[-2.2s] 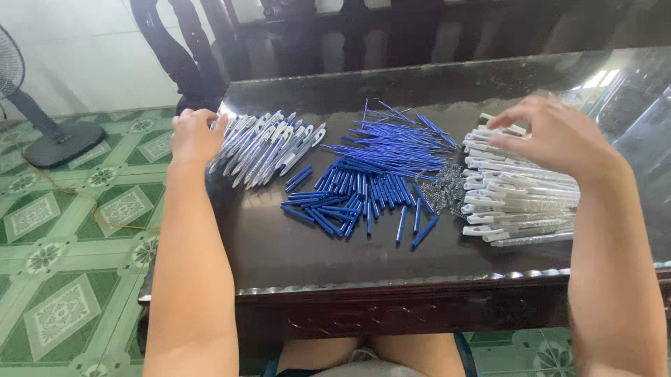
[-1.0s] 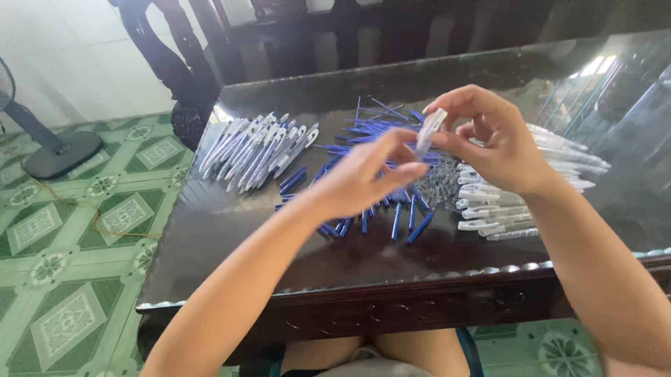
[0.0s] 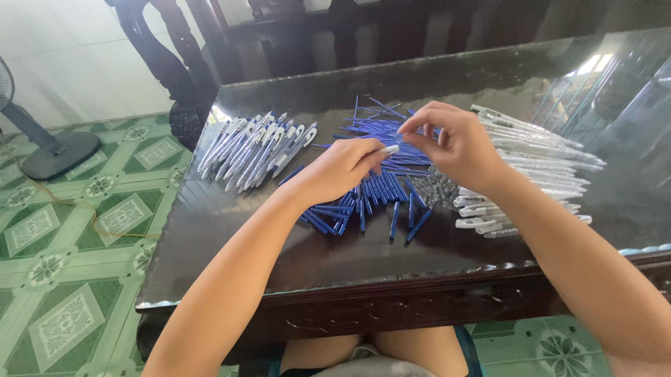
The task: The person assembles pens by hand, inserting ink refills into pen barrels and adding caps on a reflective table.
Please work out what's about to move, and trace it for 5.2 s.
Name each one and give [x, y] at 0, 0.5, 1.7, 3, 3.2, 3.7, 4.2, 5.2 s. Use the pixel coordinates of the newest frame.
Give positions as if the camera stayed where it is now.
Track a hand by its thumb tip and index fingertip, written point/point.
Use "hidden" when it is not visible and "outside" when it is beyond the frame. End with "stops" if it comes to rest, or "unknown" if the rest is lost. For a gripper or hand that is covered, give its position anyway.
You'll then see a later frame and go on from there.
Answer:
white pen barrel: [387, 152] [389, 143] [385, 135] [390, 139] [391, 139] [368, 140] [353, 124] [369, 148]
blue ink refill: hidden hidden hidden [454, 98] [449, 101] [419, 115] [384, 80] [405, 129]
blue pen cap tube: [394, 222] [394, 222] [394, 222] [394, 222] [394, 222] [394, 222] [391, 219] [440, 102]
left hand: [382, 152]/[387, 161] [382, 147]/[390, 156] [378, 141]/[389, 145] [382, 146]/[394, 140] [385, 147]/[397, 142] [386, 137]/[389, 144] [365, 113]/[373, 117] [386, 149]/[398, 141]
right hand: [405, 138]/[403, 135] [405, 135]/[407, 129] [409, 163]/[414, 158] [410, 121]/[419, 117] [407, 127]/[412, 121] [390, 190]/[385, 132] [389, 227]/[395, 222] [447, 97]/[440, 94]

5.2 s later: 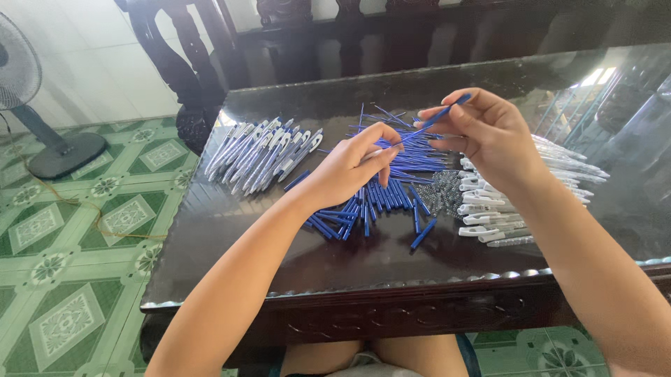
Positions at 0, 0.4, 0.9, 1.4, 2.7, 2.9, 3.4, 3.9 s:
white pen barrel: [374, 154] [374, 153] [370, 154] [375, 162] [394, 147] [382, 132] [232, 119] [232, 131]
blue pen cap tube: [445, 111] [453, 106] [433, 120] [400, 153] hidden hidden hidden hidden
left hand: [392, 155]/[403, 148] [391, 153]/[403, 144] [389, 156]/[401, 146] [404, 186]/[400, 145] [373, 150]/[379, 141] [363, 144]/[363, 140] [209, 134]/[211, 146] [232, 135]/[230, 137]
right hand: [451, 106]/[445, 103] [459, 100]/[454, 100] [454, 101]/[429, 111] [408, 151]/[401, 148] [423, 131]/[430, 174] [420, 129]/[416, 169] [461, 125]/[469, 136] [474, 150]/[471, 138]

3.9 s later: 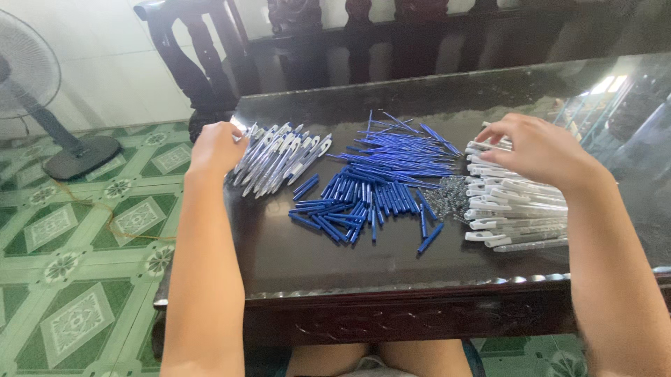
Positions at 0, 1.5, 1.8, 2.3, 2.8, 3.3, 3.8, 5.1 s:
white pen barrel: hidden [386, 144] [393, 155] [399, 167] [399, 158] [391, 145] [397, 158] [385, 159]
blue ink refill: hidden hidden hidden hidden hidden hidden [448, 121] [402, 151]
blue pen cap tube: [431, 238] [431, 238] [431, 238] [431, 238] [431, 238] [431, 238] [431, 238] [452, 258]
left hand: [244, 139]/[242, 141] [380, 156]/[380, 155] [383, 165]/[385, 161] [388, 177]/[393, 168] [390, 170]/[393, 161] [386, 161]/[399, 126] [387, 170]/[399, 151] [401, 158]/[407, 163]
right hand: [481, 156]/[478, 144] [436, 198]/[438, 191] [431, 190]/[437, 191] [427, 165]/[428, 160] [418, 155]/[412, 140] [421, 181]/[426, 177] [447, 117]/[452, 116] [450, 267]/[445, 254]

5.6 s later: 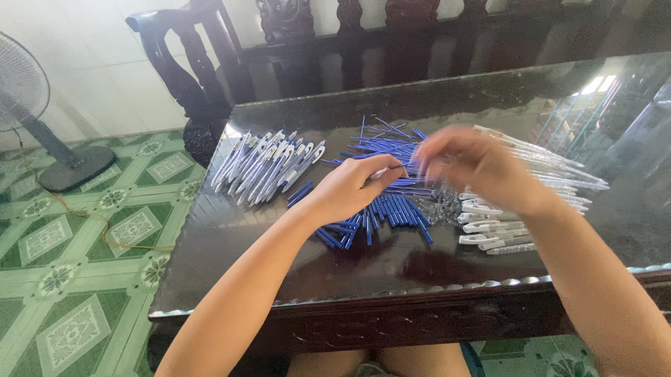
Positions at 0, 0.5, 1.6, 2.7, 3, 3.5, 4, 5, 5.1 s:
white pen barrel: [377, 174] [381, 168] [375, 162] [398, 169] [396, 158] [249, 132] hidden hidden hidden
blue pen cap tube: [451, 189] [456, 122] [454, 118] hidden hidden hidden hidden hidden hidden
white pen barrel: hidden hidden hidden hidden hidden hidden hidden [452, 112] [437, 143]
left hand: [400, 173]/[402, 178] [399, 166]/[407, 168] [394, 157]/[404, 166] [388, 174]/[412, 130] [391, 171]/[407, 127] [245, 144]/[244, 127] [221, 126]/[210, 132] [277, 92]/[270, 90] [354, 137]/[359, 127]
right hand: [427, 169]/[419, 161] [470, 111]/[463, 107] [472, 110]/[470, 106] [408, 164]/[408, 160] [410, 163]/[420, 155] [471, 140]/[479, 135] [487, 151]/[487, 140] [456, 127]/[451, 124] [432, 154]/[434, 142]

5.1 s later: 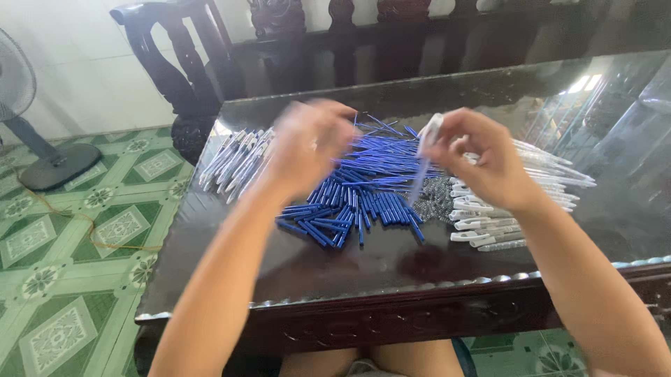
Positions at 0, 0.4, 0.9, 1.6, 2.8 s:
white pen barrel: [428, 140] [365, 138] [366, 146] [389, 158] [371, 145]
left hand: [345, 134]/[350, 125] [364, 158]/[356, 154] [359, 159]/[352, 156] [381, 170]/[382, 162] [365, 161]/[366, 160]
right hand: [423, 152]/[425, 140] [411, 194]/[414, 184] [408, 186]/[405, 187] [412, 143]/[416, 135] [385, 189]/[385, 186]

